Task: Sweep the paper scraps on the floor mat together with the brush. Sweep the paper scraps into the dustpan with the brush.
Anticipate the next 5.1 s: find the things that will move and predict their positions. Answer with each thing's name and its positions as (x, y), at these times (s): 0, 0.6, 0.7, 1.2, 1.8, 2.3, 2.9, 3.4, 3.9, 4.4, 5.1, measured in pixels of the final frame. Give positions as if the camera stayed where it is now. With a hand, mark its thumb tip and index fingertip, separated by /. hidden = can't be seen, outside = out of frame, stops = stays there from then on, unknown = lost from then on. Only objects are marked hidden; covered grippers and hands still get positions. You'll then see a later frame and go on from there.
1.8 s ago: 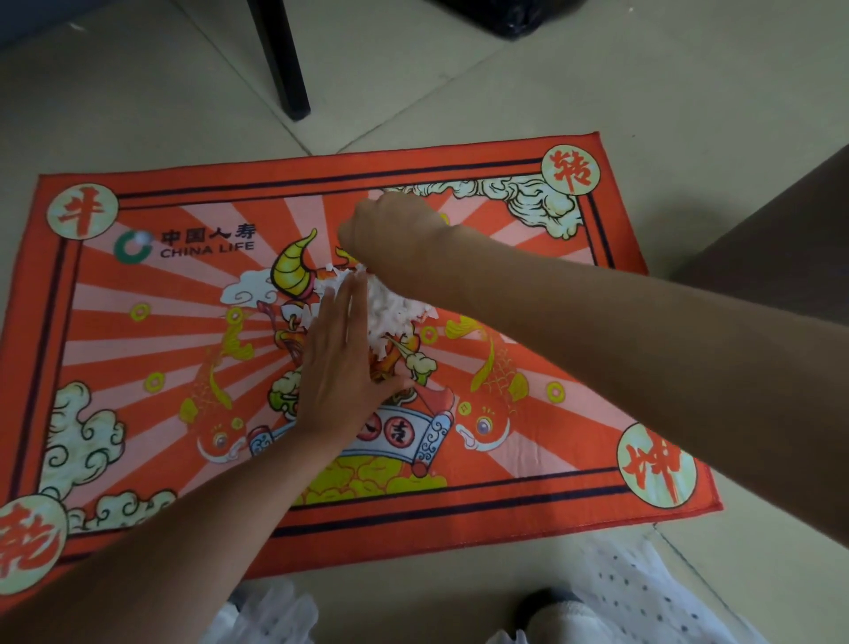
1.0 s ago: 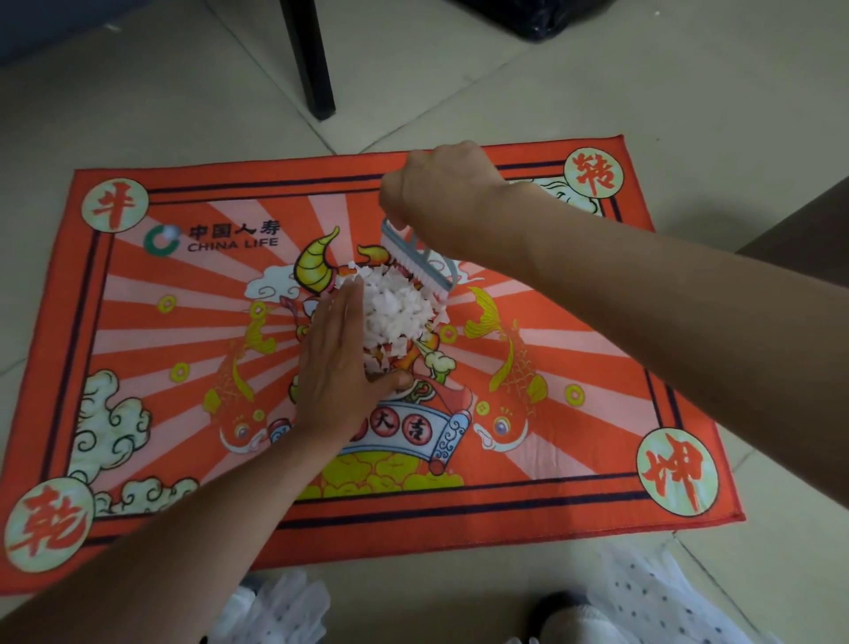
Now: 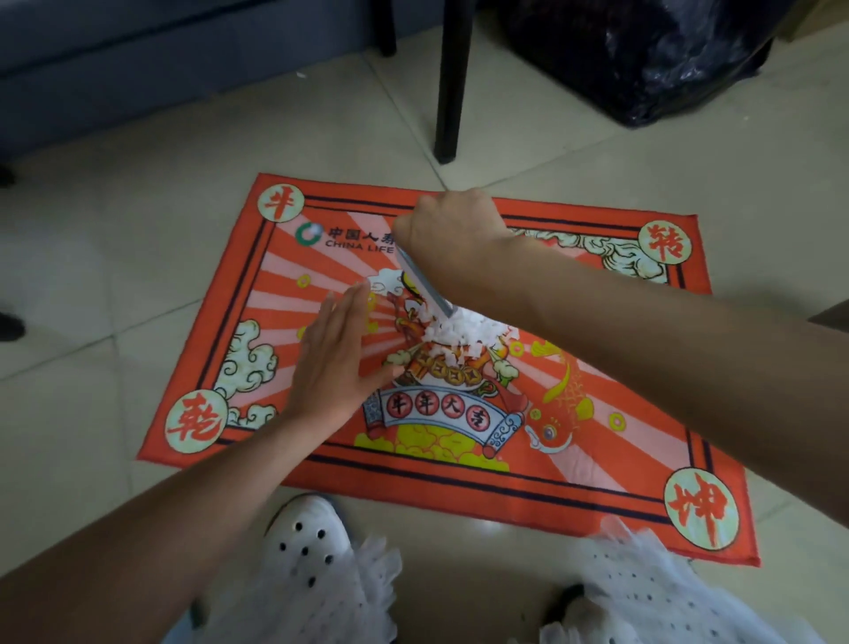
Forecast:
small blue hand brush: (424, 280) (184, 325) (85, 344) outside outside outside outside (7, 474) (345, 281) (491, 295) (510, 278)
small blue dustpan: hidden outside outside outside outside outside outside (67, 533) (291, 397) (419, 404) (423, 371)
left hand: (401, 364)/(362, 283) (230, 371)/(150, 262) (186, 394)/(103, 288) (56, 580)/outside outside/(80, 591) outside outside (108, 555)/(115, 546) (292, 420)/(296, 417) (381, 451)/(395, 449) (380, 413)/(393, 413)
right hand: (432, 231)/(401, 206) (91, 183)/(42, 172) outside outside outside (13, 601)/outside outside (25, 383)/outside (367, 193)/(300, 181) (543, 252)/(484, 229) (533, 248)/(503, 232)

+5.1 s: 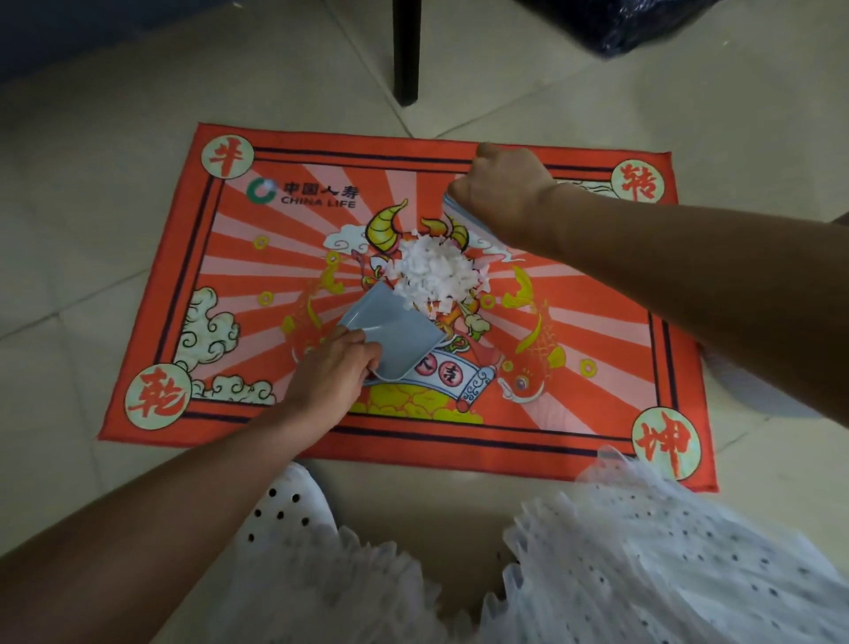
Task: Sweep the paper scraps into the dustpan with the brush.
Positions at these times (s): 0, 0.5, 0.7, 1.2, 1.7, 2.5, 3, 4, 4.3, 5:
small blue hand brush: (476, 228) (470, 245) (466, 245) (468, 245) (462, 248) (437, 272) (416, 284) (453, 269) (488, 281) (453, 313)
small blue dustpan: (391, 331) (404, 310) (404, 312) (403, 314) (401, 314) (397, 316) (399, 316) (398, 344) (404, 356) (428, 348)
pile of white paper scraps: (435, 271) (435, 271) (435, 271) (435, 271) (436, 272) (418, 295) (404, 309) (397, 336) (401, 344) (425, 336)
left hand: (351, 376)/(365, 375) (362, 344)/(376, 349) (365, 351)/(380, 340) (381, 358)/(360, 295) (378, 345)/(347, 293) (381, 349)/(358, 306) (384, 346)/(359, 305) (376, 374)/(352, 328) (370, 384)/(358, 334) (405, 375)/(377, 324)
right hand: (498, 194)/(467, 177) (479, 215)/(466, 212) (473, 205)/(450, 191) (447, 207)/(478, 210) (446, 218)/(476, 230) (417, 234)/(444, 243) (389, 254)/(420, 255) (429, 228)/(460, 235) (465, 240)/(499, 251) (436, 272)/(472, 291)

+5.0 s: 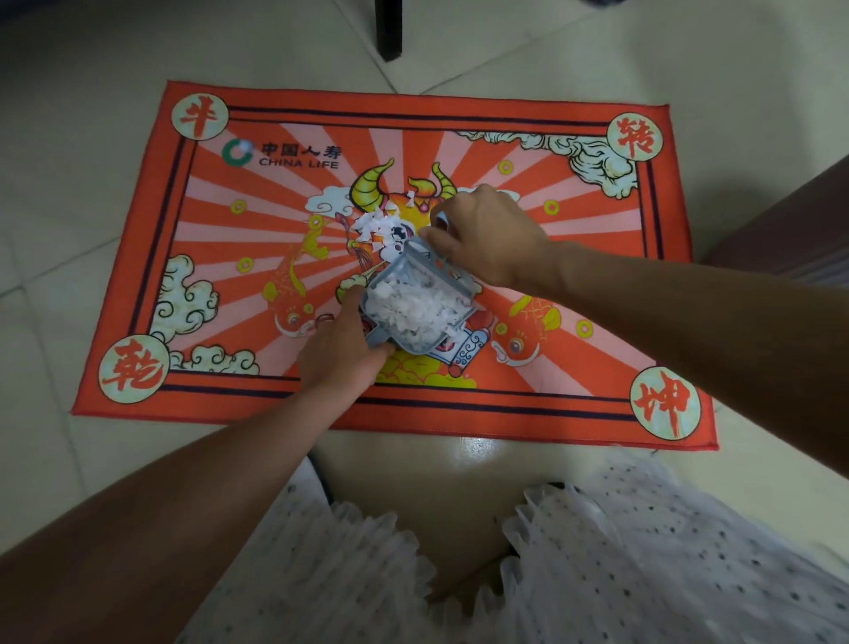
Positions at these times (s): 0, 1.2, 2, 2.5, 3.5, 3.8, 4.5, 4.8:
small blue hand brush: (442, 268) (469, 257) (458, 303) (423, 287) (429, 247) (422, 289) (403, 262) (416, 254)
small blue dustpan: (417, 304) (372, 323) (409, 339) (397, 321) (368, 305) (342, 309) (331, 308) (334, 306)
pile of white paper scraps: (415, 304) (371, 324) (407, 340) (393, 325) (364, 308) (341, 310) (331, 310) (332, 307)
left hand: (394, 340)/(364, 288) (339, 359)/(324, 303) (366, 368)/(351, 304) (375, 362)/(341, 305) (356, 350)/(321, 305) (330, 352)/(300, 304) (320, 349)/(288, 300) (316, 348)/(287, 293)
right hand: (423, 223)/(462, 243) (453, 206)/(488, 223) (451, 261)/(468, 281) (403, 245)/(431, 260) (427, 186)/(457, 219) (422, 235)/(446, 263) (390, 225)/(424, 233) (398, 203)/(438, 220)

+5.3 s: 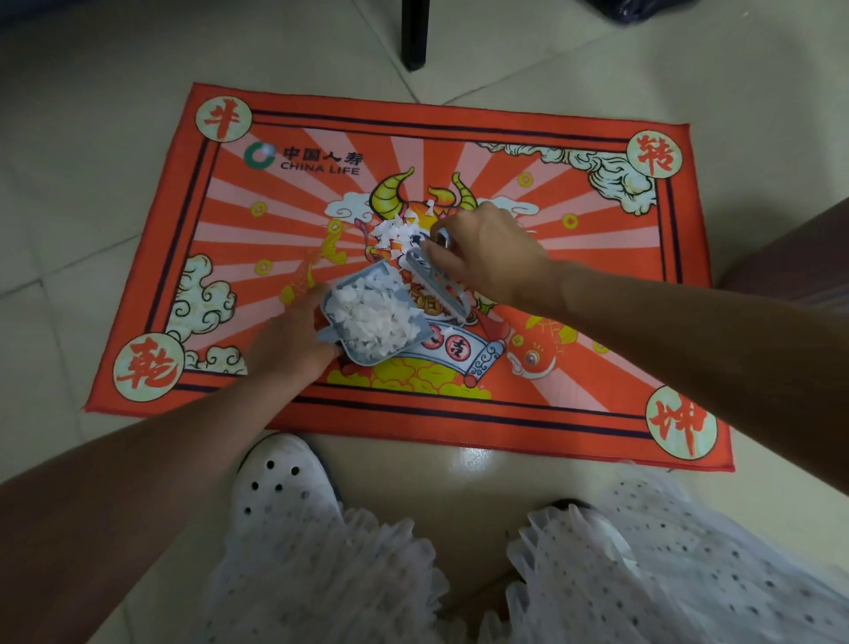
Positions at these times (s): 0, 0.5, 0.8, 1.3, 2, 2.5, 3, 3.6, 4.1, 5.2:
small blue hand brush: (438, 280) (414, 278) (453, 277) (431, 298) (429, 227) (473, 197) (450, 238) (446, 234) (509, 227) (450, 204)
small blue dustpan: (374, 315) (383, 319) (373, 321) (395, 330) (396, 317) (408, 306) (418, 296) (418, 297) (424, 299) (418, 307)
pile of white paper scraps: (374, 317) (383, 320) (372, 322) (392, 332) (395, 320) (407, 307) (417, 300) (417, 298) (423, 300) (417, 311)
left hand: (340, 340)/(323, 280) (353, 342)/(334, 280) (338, 340)/(325, 282) (358, 354)/(351, 295) (373, 352)/(345, 296) (395, 343)/(362, 288) (395, 335)/(365, 276) (396, 337)/(369, 276) (403, 336)/(378, 274) (400, 349)/(364, 290)
right hand: (426, 237)/(458, 260) (395, 235)/(434, 249) (433, 233)/(470, 251) (421, 256)/(444, 279) (419, 168)/(441, 197) (457, 156)/(480, 150) (441, 195)/(474, 219) (433, 179)/(472, 206) (500, 185)/(527, 208) (453, 135)/(479, 174)

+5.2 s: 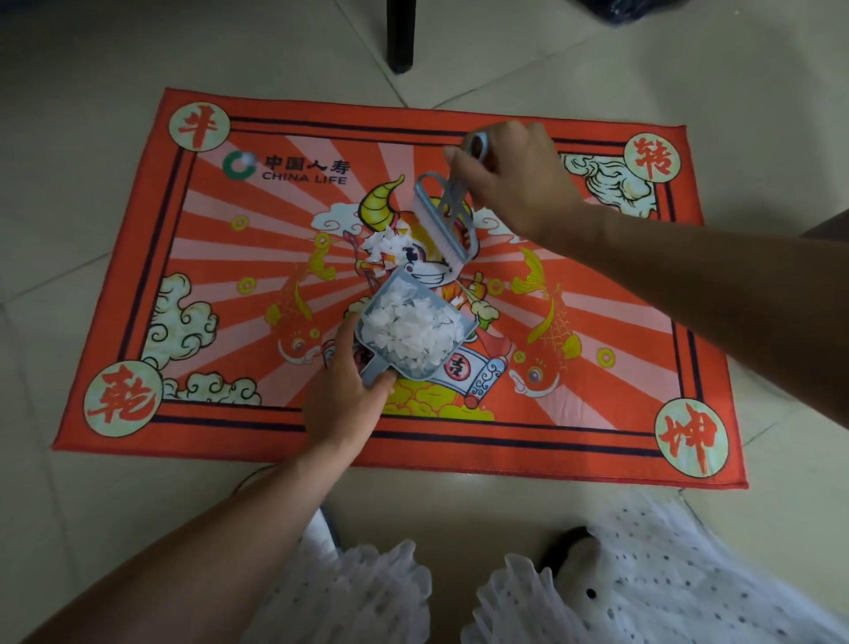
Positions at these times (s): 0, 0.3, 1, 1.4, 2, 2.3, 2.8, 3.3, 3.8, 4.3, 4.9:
small blue hand brush: (446, 218) (461, 245) (428, 265) (446, 249) (449, 206) (434, 188) (420, 201) (396, 226) (390, 240) (388, 246) (414, 208)
small blue dustpan: (414, 325) (411, 326) (414, 324) (410, 326) (375, 335) (366, 324) (365, 298) (369, 290) (373, 286) (372, 288) (366, 289)
pile of white paper scraps: (413, 329) (409, 329) (411, 327) (408, 329) (373, 336) (364, 324) (365, 299) (369, 290) (373, 286) (372, 289) (365, 290)
left hand: (396, 370)/(355, 309) (391, 370)/(350, 311) (395, 368)/(353, 306) (388, 375)/(353, 308) (361, 384)/(319, 325) (350, 371)/(307, 318) (351, 344)/(319, 291) (354, 334)/(324, 281) (352, 332)/(314, 271) (354, 333)/(314, 269) (346, 329)/(316, 268)
right hand: (448, 144)/(476, 185) (441, 198)/(477, 222) (419, 210)/(452, 237) (434, 202)/(468, 228) (444, 161)/(469, 184) (430, 157)/(448, 165) (404, 159)/(429, 176) (377, 189)/(410, 206) (370, 201)/(408, 214) (366, 197)/(404, 214) (399, 165)/(432, 185)

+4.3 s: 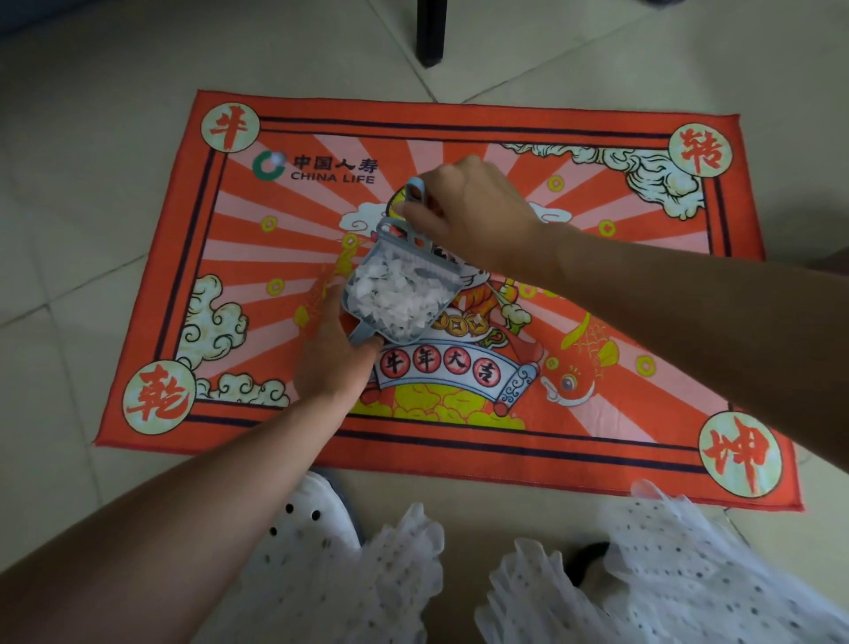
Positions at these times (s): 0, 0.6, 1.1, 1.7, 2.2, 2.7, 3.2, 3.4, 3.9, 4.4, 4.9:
small blue hand brush: (419, 250) (446, 209) (440, 241) (423, 271) (449, 256) (470, 269) (450, 299) (452, 301) (465, 271) (486, 276) (461, 315)
small blue dustpan: (401, 291) (395, 291) (394, 294) (398, 300) (394, 308) (390, 328) (409, 334) (410, 336) (414, 337) (395, 338) (403, 351)
pile of white paper scraps: (401, 292) (393, 293) (393, 295) (397, 302) (394, 309) (389, 329) (407, 334) (408, 336) (414, 337) (395, 340) (401, 353)
left hand: (382, 336)/(343, 271) (374, 333)/(345, 270) (372, 337)/(336, 272) (373, 340)/(344, 279) (369, 353)/(348, 291) (359, 373)/(346, 309) (373, 366)/(357, 300) (376, 372)/(365, 305) (382, 382)/(371, 310) (359, 383)/(356, 315) (368, 393)/(369, 324)
right hand: (397, 200)/(435, 217) (431, 165)/(465, 186) (419, 202)/(454, 215) (401, 232)/(440, 244) (433, 200)/(478, 220) (458, 222)/(493, 233) (444, 248)/(480, 272) (445, 250)/(482, 279) (459, 209)/(496, 232) (482, 224)/(510, 247) (457, 267)/(501, 295)

